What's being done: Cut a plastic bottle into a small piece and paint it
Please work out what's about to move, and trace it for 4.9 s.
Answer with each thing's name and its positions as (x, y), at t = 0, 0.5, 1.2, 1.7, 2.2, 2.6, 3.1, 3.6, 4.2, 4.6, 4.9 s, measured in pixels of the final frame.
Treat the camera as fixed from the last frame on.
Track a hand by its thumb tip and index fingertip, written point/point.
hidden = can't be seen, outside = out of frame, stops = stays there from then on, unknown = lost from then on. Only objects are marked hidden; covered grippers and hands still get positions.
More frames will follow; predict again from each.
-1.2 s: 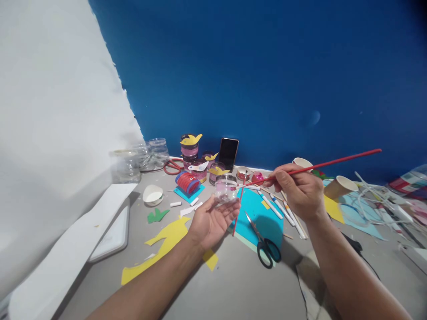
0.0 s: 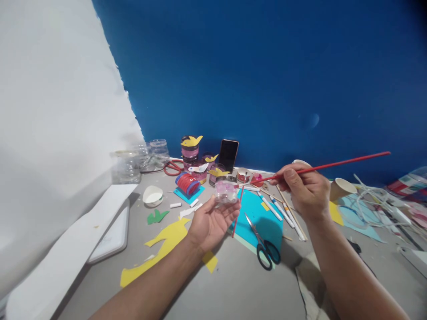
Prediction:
long red paintbrush: (312, 169) (308, 174) (323, 171) (312, 175) (316, 171) (310, 173) (324, 168) (317, 169) (325, 173) (336, 175) (341, 178)
left hand: (216, 195)/(229, 196) (220, 198)/(231, 200) (219, 198)/(230, 200) (220, 199)/(232, 202) (219, 197)/(231, 201) (220, 198)/(232, 201) (218, 197)/(231, 198) (219, 196)/(227, 194) (226, 199)/(224, 198) (227, 199)/(223, 200) (230, 202)/(223, 201)
right hand: (284, 169)/(277, 176) (275, 176)/(269, 183) (284, 173)/(276, 181) (275, 177)/(269, 184) (280, 174)/(274, 181) (275, 176)/(270, 184) (286, 170)/(279, 179) (287, 171)/(281, 181) (282, 175)/(277, 181) stops

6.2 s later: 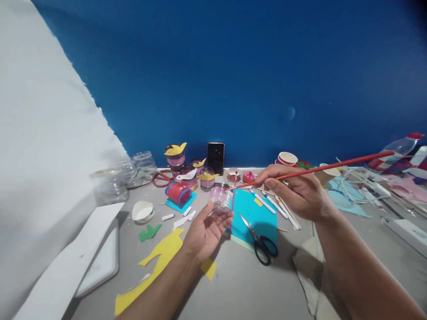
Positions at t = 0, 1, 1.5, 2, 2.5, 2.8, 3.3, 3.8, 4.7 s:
clear plastic bottle piece with pink paint: (221, 196) (219, 197) (219, 196) (217, 196) (221, 197) (221, 196) (217, 193) (220, 196) (222, 164)
long red paintbrush: (310, 171) (310, 169) (297, 177) (304, 173) (303, 174) (315, 154) (272, 144) (270, 157) (277, 155)
left hand: (213, 203)/(219, 206) (208, 202)/(224, 208) (207, 201)/(221, 206) (206, 199)/(219, 206) (211, 202)/(221, 203) (213, 204)/(216, 204) (211, 202)/(213, 200) (212, 203)/(217, 199) (209, 166)/(219, 166)
right hand: (263, 180)/(256, 185) (268, 179)/(259, 184) (262, 187)/(255, 190) (266, 189)/(258, 191) (262, 188)/(258, 193) (276, 160)/(273, 162) (260, 152)/(262, 159) (257, 164)/(261, 162) (266, 155)/(265, 164)

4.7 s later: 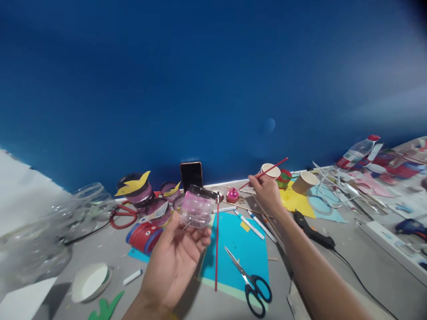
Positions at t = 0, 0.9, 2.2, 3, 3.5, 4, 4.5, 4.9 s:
long red paintbrush: (262, 174) (294, 179) (295, 207) (295, 210) (298, 210) (298, 215) (302, 210) (301, 216)
left hand: (182, 212)/(194, 212) (185, 219)/(196, 218) (188, 221)/(188, 226) (186, 221)/(190, 228) (186, 223)/(194, 225) (184, 221)/(192, 222) (187, 222)/(196, 223) (187, 223)/(196, 224)
right hand: (250, 175)/(250, 184) (269, 181)/(264, 183) (275, 205)/(268, 206) (273, 209)/(264, 211) (279, 208)/(272, 210) (272, 212)/(264, 216) (280, 206)/(272, 212) (279, 211)/(270, 216)

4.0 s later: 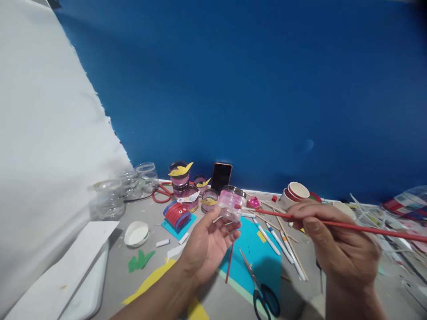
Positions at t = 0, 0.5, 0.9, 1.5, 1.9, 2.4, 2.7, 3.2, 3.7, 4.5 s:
long red paintbrush: (332, 223) (337, 220) (335, 224) (340, 222) (345, 221) (335, 225) (335, 225) (333, 224) (340, 222) (341, 224)
left hand: (219, 206)/(225, 209) (221, 208)/(228, 211) (221, 209)/(228, 212) (220, 209)/(229, 213) (220, 209)/(234, 213) (219, 209)/(236, 213) (218, 208)/(235, 213) (217, 205)/(233, 213) (215, 207)/(234, 211) (218, 211)/(239, 213)
right hand: (306, 216)/(299, 217) (314, 213)/(306, 215) (312, 217)/(304, 218) (311, 215)/(304, 214) (316, 214)/(307, 214) (317, 219)/(308, 218) (318, 218)/(312, 218) (308, 219)/(302, 220) (317, 216)/(309, 217) (320, 216)/(310, 216)

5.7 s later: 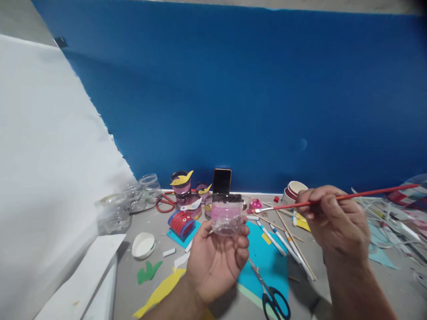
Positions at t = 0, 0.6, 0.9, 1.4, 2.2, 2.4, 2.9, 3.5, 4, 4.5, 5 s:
clear plastic bottle piece with pink paint: (227, 214) (222, 204) (227, 204) (232, 205) (234, 208) stops
long red paintbrush: (335, 198) (350, 203) (347, 232) (350, 238) (358, 237) (364, 241) (367, 239) (370, 238) (369, 235) (366, 243) (362, 247)
left hand: (220, 220)/(242, 220) (213, 211)/(218, 210) (222, 209)/(217, 214) (231, 214)/(221, 211) (231, 215)/(224, 211) (234, 217)/(228, 213) (234, 217)/(227, 213) (233, 217)/(226, 218) (224, 213)/(231, 217) (223, 213)/(231, 218) (222, 212)/(230, 214)
right hand: (323, 198)/(310, 202) (352, 195)/(340, 201) (323, 228)/(316, 229) (316, 229)/(311, 233) (320, 228)/(314, 232) (316, 229)/(312, 231) (317, 228)/(315, 232) (321, 226)/(318, 231) (330, 226)/(324, 228) (319, 231)/(318, 234) (321, 235)/(316, 238)

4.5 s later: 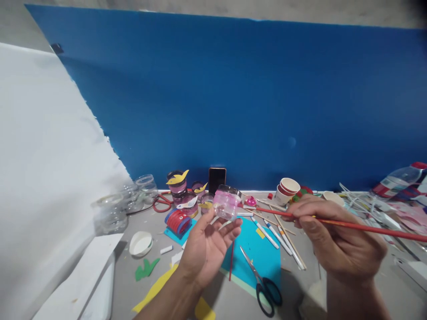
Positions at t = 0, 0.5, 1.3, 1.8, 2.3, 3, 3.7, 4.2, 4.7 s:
clear plastic bottle piece with pink paint: (227, 203) (227, 204) (215, 199) (222, 200) (224, 200) (224, 202) (223, 203) (226, 207) (219, 204)
long red paintbrush: (332, 222) (329, 225) (336, 210) (321, 226) (322, 223) (323, 220) (324, 213) (327, 209) (301, 191)
left hand: (216, 207)/(223, 211) (215, 207)/(223, 209) (206, 207)/(209, 208) (210, 206)/(220, 205) (212, 205)/(220, 207) (211, 205)/(221, 208) (209, 206)/(224, 210) (215, 212)/(232, 214) (211, 215)/(229, 213)
right hand: (298, 216)/(295, 218) (298, 219)/(293, 221) (326, 205)/(320, 205) (292, 222)/(285, 219) (295, 217)/(288, 216) (291, 216)/(285, 216) (295, 210)/(289, 209) (293, 202)/(287, 204) (293, 186)/(286, 191)

